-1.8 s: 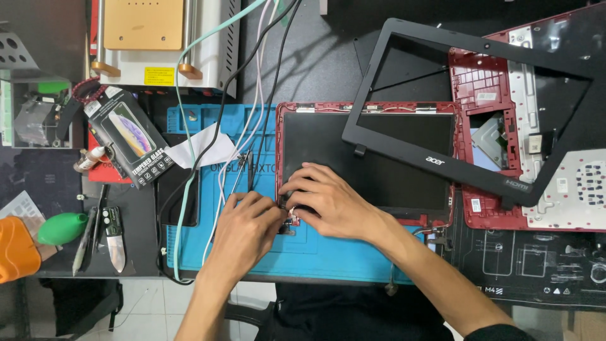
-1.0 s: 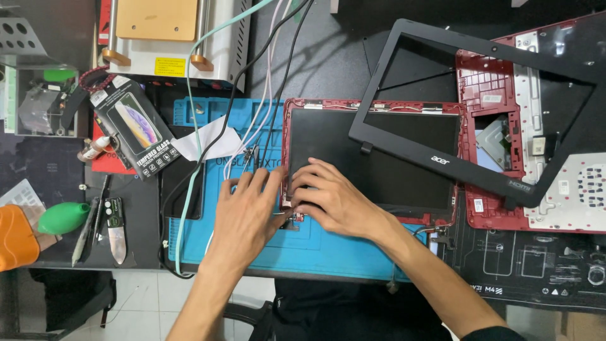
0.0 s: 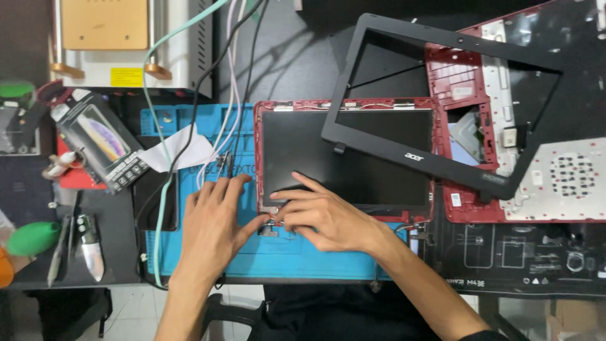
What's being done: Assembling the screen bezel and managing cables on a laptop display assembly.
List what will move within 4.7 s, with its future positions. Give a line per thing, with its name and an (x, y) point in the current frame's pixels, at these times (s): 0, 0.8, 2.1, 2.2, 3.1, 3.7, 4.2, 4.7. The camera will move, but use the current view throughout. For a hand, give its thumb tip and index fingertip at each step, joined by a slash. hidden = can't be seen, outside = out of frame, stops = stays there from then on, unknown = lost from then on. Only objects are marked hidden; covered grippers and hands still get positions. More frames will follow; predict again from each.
thin black and white antenna wires: (282, 226) (296, 263) (310, 250) (310, 251) (303, 255) stops
left hand: (264, 218)/(245, 178) (264, 219)/(245, 182) (264, 219)/(244, 185) (264, 219)/(245, 185) (268, 219)/(247, 183) (267, 217)/(248, 183) (258, 232)/(260, 217) (262, 244)/(265, 221)
right hand: (300, 232)/(297, 233) (294, 244)/(286, 240) (297, 244)/(289, 241) (296, 243)/(289, 241) (300, 249)/(291, 238) (296, 248)/(288, 240) stops

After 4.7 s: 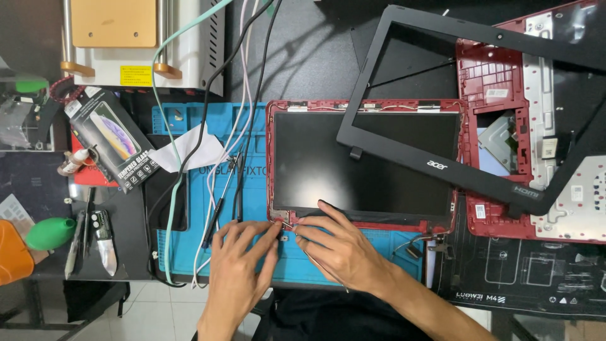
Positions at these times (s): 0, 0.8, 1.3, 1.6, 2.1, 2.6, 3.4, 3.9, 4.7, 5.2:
left hand: (274, 247)/(278, 223) (263, 258)/(277, 219) (260, 259)/(278, 221) (260, 260)/(279, 220) (268, 252)/(280, 217) (269, 253)/(279, 218) (268, 250)/(279, 218) (272, 252)/(282, 217) (274, 247)/(281, 218) (275, 245)/(278, 216)
right hand: (307, 253)/(298, 244) (305, 254)/(296, 243) (307, 254)/(299, 244) (308, 256)/(299, 247) (309, 257)/(300, 245) (310, 254)/(302, 244) (310, 255)/(301, 244) (306, 254)/(301, 245) (327, 263)/(309, 248) (426, 257)/(423, 239)

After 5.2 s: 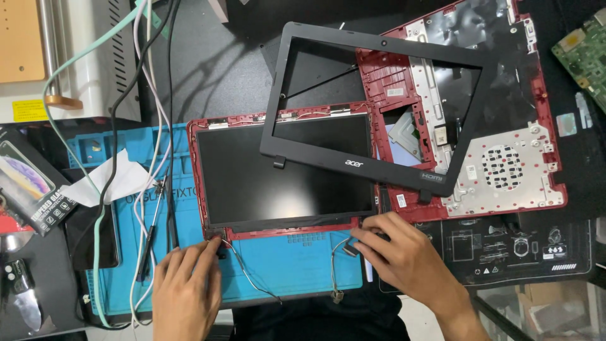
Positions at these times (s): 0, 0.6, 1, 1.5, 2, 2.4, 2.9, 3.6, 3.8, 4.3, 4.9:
display cable with connectors: (334, 252) (362, 257) (362, 258) (360, 258) (359, 258) (343, 256) (343, 256) (345, 254) (343, 255) stops
right hand: (359, 251)/(354, 235) (371, 249)/(373, 241) (372, 248)/(373, 240) (371, 248)/(373, 241) (371, 247)/(372, 239) (369, 245)/(374, 236) (368, 250)/(364, 235) (367, 249)/(363, 228) (366, 245)/(361, 224) (368, 254)/(356, 233) (368, 261)/(352, 237)

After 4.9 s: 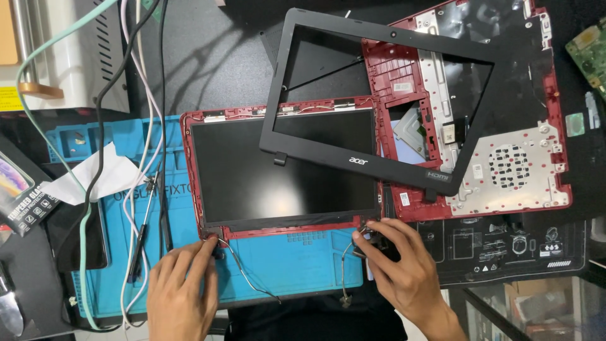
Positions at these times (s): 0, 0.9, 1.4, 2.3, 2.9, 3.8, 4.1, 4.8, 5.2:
thin black and white antenna wires: (244, 273) (244, 273) (244, 273) (250, 242) (243, 244) (254, 252) stops
left hand: (210, 268)/(210, 237) (207, 275)/(207, 243) (213, 280)/(212, 240) (202, 282)/(207, 245) (208, 279)/(209, 239) (208, 280)/(210, 239) (206, 280)/(210, 239) (207, 278)/(211, 237) (201, 278)/(211, 238)
right hand: (370, 258)/(355, 234) (363, 263)/(351, 237) (282, 267)/(281, 242) (246, 254)/(232, 239) (243, 257)/(235, 243) (250, 262)/(235, 247) (250, 263)/(233, 247) (248, 264)/(229, 246) (251, 267)/(225, 243)

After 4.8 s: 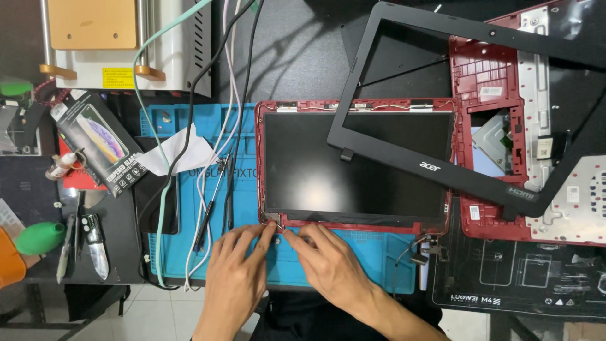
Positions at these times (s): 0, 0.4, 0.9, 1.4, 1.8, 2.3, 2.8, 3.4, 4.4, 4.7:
left hand: (261, 259)/(270, 221) (257, 258)/(271, 222) (251, 253)/(262, 221) (255, 258)/(265, 225) (256, 259)/(268, 222) (256, 259)/(269, 222) (252, 257)/(269, 223) (254, 257)/(272, 222) (353, 115)/(333, 78) (369, 87)/(350, 70)

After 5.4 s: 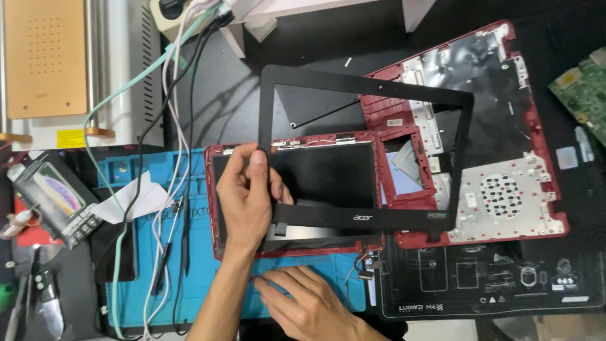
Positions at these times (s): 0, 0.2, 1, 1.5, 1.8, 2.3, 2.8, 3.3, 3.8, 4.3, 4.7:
black Acer screen bezel: (363, 218) (365, 217) (355, 226) (296, 251) (292, 240) (290, 245) (290, 244) (292, 247) (293, 246) stops
left hand: (263, 155)/(275, 153) (264, 159)/(276, 157) (242, 174)/(247, 170) (200, 210)/(191, 200) (199, 203)/(190, 193) (201, 210)/(189, 197) (207, 213)/(194, 198) (210, 213)/(196, 197) (212, 213)/(200, 195) stops
right hand: (268, 300)/(260, 281) (375, 246)/(383, 242) (454, 180)/(480, 149) (371, 204)/(381, 177) (365, 196)/(375, 167) (362, 201)/(372, 171) (361, 202)/(372, 172) (364, 205)/(374, 176) (367, 205)/(376, 177) (373, 205)/(382, 178) (369, 211)/(380, 172)

